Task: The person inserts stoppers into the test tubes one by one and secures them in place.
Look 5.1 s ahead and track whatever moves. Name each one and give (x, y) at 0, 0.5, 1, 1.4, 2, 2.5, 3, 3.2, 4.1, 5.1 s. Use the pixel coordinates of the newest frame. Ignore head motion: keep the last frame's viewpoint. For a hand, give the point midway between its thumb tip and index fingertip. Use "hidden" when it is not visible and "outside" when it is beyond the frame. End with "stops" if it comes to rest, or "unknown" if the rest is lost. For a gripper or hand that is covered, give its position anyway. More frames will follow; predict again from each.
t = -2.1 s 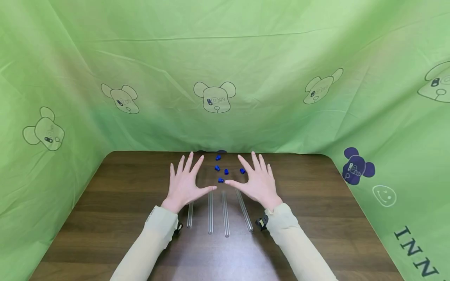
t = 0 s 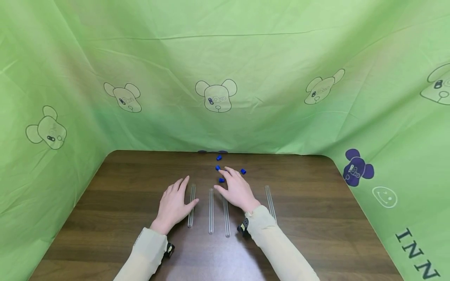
clear glass test tube: (192, 206) (192, 206) (192, 206) (192, 205) (192, 205) (190, 203) (189, 203) (188, 202) (190, 196) (196, 194)
blue stopper: (221, 180) (221, 180) (221, 180) (221, 180) (220, 180) (221, 180) (221, 177) (221, 176) (222, 172) (215, 170)
left hand: (205, 188) (201, 192) (203, 196) (204, 200) (203, 203) (203, 203) (201, 202) (201, 202) (203, 193) (211, 193)
right hand: (229, 177) (227, 178) (225, 177) (226, 179) (230, 180) (232, 180) (231, 178) (231, 177) (231, 172) (225, 169)

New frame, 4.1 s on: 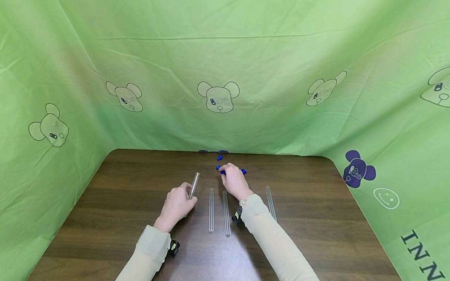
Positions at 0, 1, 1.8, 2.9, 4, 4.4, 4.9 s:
blue stopper: (223, 173) (216, 170) (209, 167) (205, 170) stops
left hand: (204, 193) (212, 193) (213, 195) stops
right hand: (232, 172) (226, 169) (219, 166) (217, 167) (214, 169) (212, 173) (212, 172)

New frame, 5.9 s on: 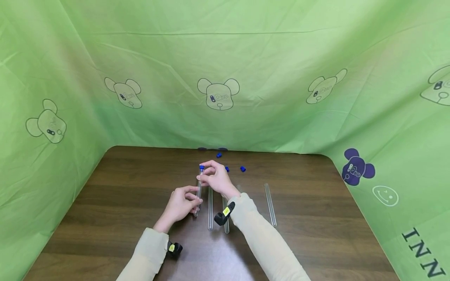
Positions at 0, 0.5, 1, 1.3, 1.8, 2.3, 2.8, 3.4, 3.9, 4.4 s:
clear glass test tube: (199, 193) (200, 191) (200, 191) (200, 190) (199, 190) (199, 189) (198, 188) (195, 189) (191, 188) (186, 189)
blue stopper: (202, 167) (202, 166) (203, 166) (203, 166) (203, 165) (204, 165) (201, 164) (198, 164) (193, 165) (188, 165)
left hand: (213, 195) (213, 193) (213, 193) (214, 192) (213, 192) (213, 191) (212, 190) (209, 190) (205, 189) (199, 190)
right hand: (210, 171) (211, 169) (211, 168) (212, 168) (212, 167) (212, 167) (214, 165) (218, 164) (222, 163) (226, 163)

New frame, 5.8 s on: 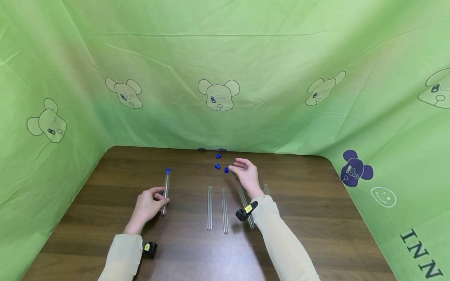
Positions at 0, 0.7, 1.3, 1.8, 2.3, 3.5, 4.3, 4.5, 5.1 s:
clear glass test tube: (166, 193) (152, 195) (146, 194) (145, 195) (144, 195) stops
blue stopper: (168, 170) (154, 173) (151, 173) (153, 176) (152, 176) stops
left hand: (178, 194) (164, 195) (158, 195) (157, 196) (157, 196) (156, 190) (178, 188) (182, 189) (188, 189)
right hand: (245, 163) (250, 163) (252, 164) (253, 166) (253, 167) (252, 170) (253, 169) stops

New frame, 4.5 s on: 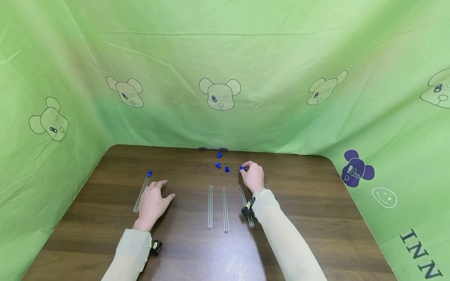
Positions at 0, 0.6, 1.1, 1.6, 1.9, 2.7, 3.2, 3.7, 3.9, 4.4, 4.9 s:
clear glass test tube: (210, 207) (210, 207) (210, 207) (210, 207) (210, 207) (210, 207) (212, 207) (212, 207) (212, 207) (211, 202) (211, 197)
blue stopper: (242, 168) (241, 166) (240, 165) (237, 165) (235, 165) (232, 164) stops
left hand: (182, 188) (188, 187) (196, 190) (206, 194) (211, 196) (221, 200) (223, 206) (224, 207) (223, 207) (222, 203) (221, 198)
right hand: (253, 167) (251, 166) (250, 165) (247, 164) (245, 164) (242, 163) stops

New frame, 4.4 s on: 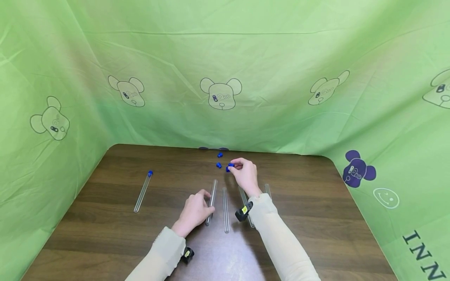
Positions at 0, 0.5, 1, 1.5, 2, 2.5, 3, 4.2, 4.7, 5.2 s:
clear glass test tube: (212, 202) (211, 197) stops
blue stopper: (231, 165) (231, 165) (231, 165) (230, 165) (229, 165) (225, 164) (223, 161) (218, 168) stops
right hand: (242, 164) (242, 165) (241, 165) (241, 165) (239, 164) (236, 163) (234, 161) (230, 164) (229, 166) (227, 167)

